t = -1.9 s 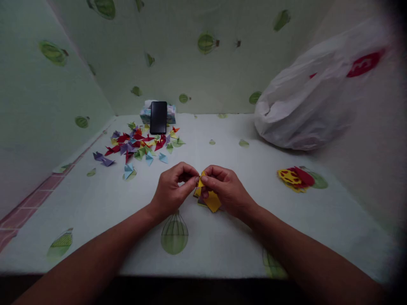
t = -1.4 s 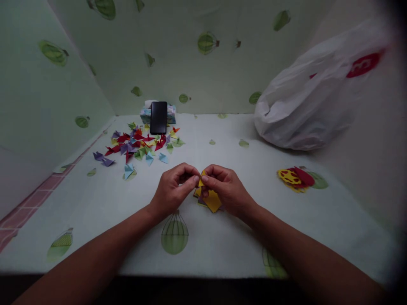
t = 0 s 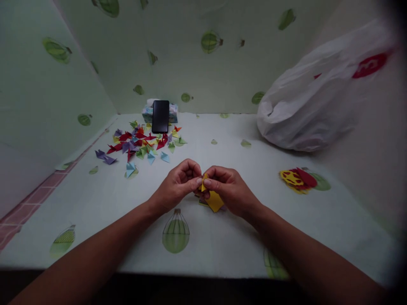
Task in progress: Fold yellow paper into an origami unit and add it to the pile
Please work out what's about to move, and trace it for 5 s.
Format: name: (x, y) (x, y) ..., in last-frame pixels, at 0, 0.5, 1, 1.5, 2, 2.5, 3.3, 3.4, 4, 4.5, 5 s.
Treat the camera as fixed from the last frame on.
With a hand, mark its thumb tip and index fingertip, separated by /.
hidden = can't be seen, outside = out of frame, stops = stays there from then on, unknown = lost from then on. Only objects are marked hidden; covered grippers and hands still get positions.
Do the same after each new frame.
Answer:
folded yellow origami unit: (203, 184) (203, 182) (203, 175) (203, 178) (203, 172) stops
left hand: (205, 179)/(200, 176) (204, 179)/(199, 177) (205, 179)/(200, 175) (204, 178)/(199, 179) (200, 171)/(199, 172) (201, 171)/(202, 172) (202, 174)/(201, 175) stops
right hand: (202, 182)/(204, 186) (202, 182)/(203, 185) (202, 178)/(202, 181) (201, 179)/(202, 184) (205, 174)/(207, 174) (207, 174)/(205, 176) (208, 175)/(204, 178) (207, 174)/(204, 177) (204, 173)/(200, 177) (205, 172)/(201, 179) (204, 176)/(203, 178)

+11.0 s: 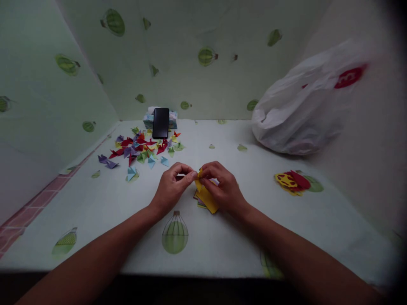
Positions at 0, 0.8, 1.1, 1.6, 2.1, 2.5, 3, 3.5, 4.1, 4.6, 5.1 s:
folded yellow origami unit: (198, 178) (199, 179) (198, 179) (200, 177) (200, 177) (199, 178) (180, 164) (158, 171) stops
left hand: (197, 173)/(195, 177) (198, 176)/(196, 180) (196, 176)/(196, 177) (200, 177)/(196, 174) (196, 175)/(196, 175) (198, 177)/(196, 178) (179, 162)/(176, 162) (153, 173)/(154, 173) (150, 170)/(150, 170) (150, 170)/(151, 163) (150, 165)/(154, 163)
right hand: (204, 178)/(201, 182) (204, 178)/(202, 182) (204, 177)/(202, 179) (204, 177)/(203, 178) (205, 176)/(204, 177) (202, 177)/(202, 178) (206, 171)/(205, 172) (206, 173)/(205, 175) (203, 174)/(203, 176) (201, 177)/(201, 181) (198, 183)/(196, 186)

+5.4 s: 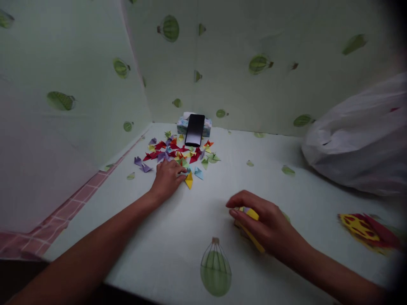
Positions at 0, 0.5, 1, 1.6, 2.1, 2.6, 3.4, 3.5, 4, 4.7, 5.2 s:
folded yellow origami unit: (189, 180) (193, 182) (193, 186) (193, 187) (194, 187) (194, 187) (193, 186) (193, 186) (193, 187) (192, 183) (192, 182)
left hand: (184, 175)/(187, 172) (188, 179)/(190, 179) (190, 180)/(191, 180) (190, 181)/(189, 181) (189, 181)/(190, 182) (190, 181)/(190, 182) (190, 179)/(190, 183) (190, 179)/(190, 182) (190, 179)/(190, 182) (179, 164)/(179, 168) (169, 158)/(170, 161)
right hand: (232, 209)/(229, 211) (196, 181)/(195, 179) (195, 181)/(195, 184) (195, 182)/(194, 184) (196, 182)/(195, 185) (195, 182)/(195, 185) (195, 182)/(194, 185) (195, 182)/(194, 185) (195, 182)/(194, 185) (198, 180)/(195, 180) (261, 187)/(260, 190)

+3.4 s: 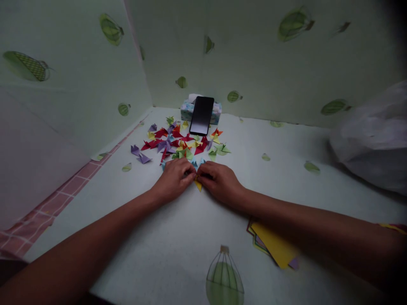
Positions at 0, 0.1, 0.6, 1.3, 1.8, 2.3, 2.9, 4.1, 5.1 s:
yellow paper square: (275, 245) (275, 245) (275, 245) (275, 245) (275, 245) (275, 245) hidden (280, 234) (276, 234)
stack of colored paper squares: (270, 248) (270, 248) (270, 248) (270, 248) (270, 248) hidden hidden (288, 247) (283, 245)
left hand: (195, 173)/(194, 177) (195, 173)/(194, 177) (195, 174)/(194, 177) (182, 155)/(182, 160) (170, 148)/(172, 151) outside/(385, 304) outside/(358, 304) (256, 219)/(256, 214) (261, 226)/(260, 209)
right hand: (200, 177)/(199, 181) (200, 177)/(199, 181) (200, 177)/(199, 180) (203, 175)/(200, 175) (286, 189)/(284, 191) (386, 275)/(384, 261) outside/(339, 252) (282, 210)/(282, 212) (280, 218)/(274, 217)

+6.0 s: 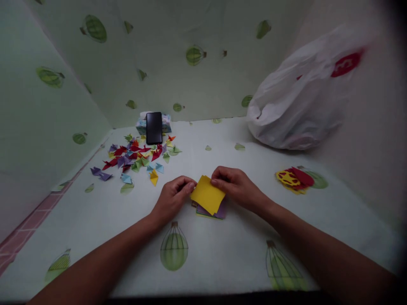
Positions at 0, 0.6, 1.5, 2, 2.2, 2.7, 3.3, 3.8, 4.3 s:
yellow paper square: (207, 195) (206, 198) (196, 194) (202, 190) (202, 192) (204, 192) (196, 184) (203, 188) (203, 185)
yellow paper square: hidden (207, 202) (198, 198) (205, 195) (205, 197) (207, 203) stops
left hand: (195, 184)/(197, 187) (197, 185)/(196, 192) (190, 177)/(188, 184) (194, 185)/(190, 178) (209, 202)/(204, 192) (205, 193)/(204, 195) (186, 178)/(184, 184) (192, 180)/(191, 185) (189, 177)/(193, 181)
right hand: (212, 180)/(214, 185) (210, 184)/(211, 188) (207, 185)/(208, 190) (209, 182)/(215, 188) (207, 185)/(210, 191) (205, 187)/(209, 192) (210, 181)/(214, 182) (207, 182)/(214, 186) (207, 181)/(214, 186)

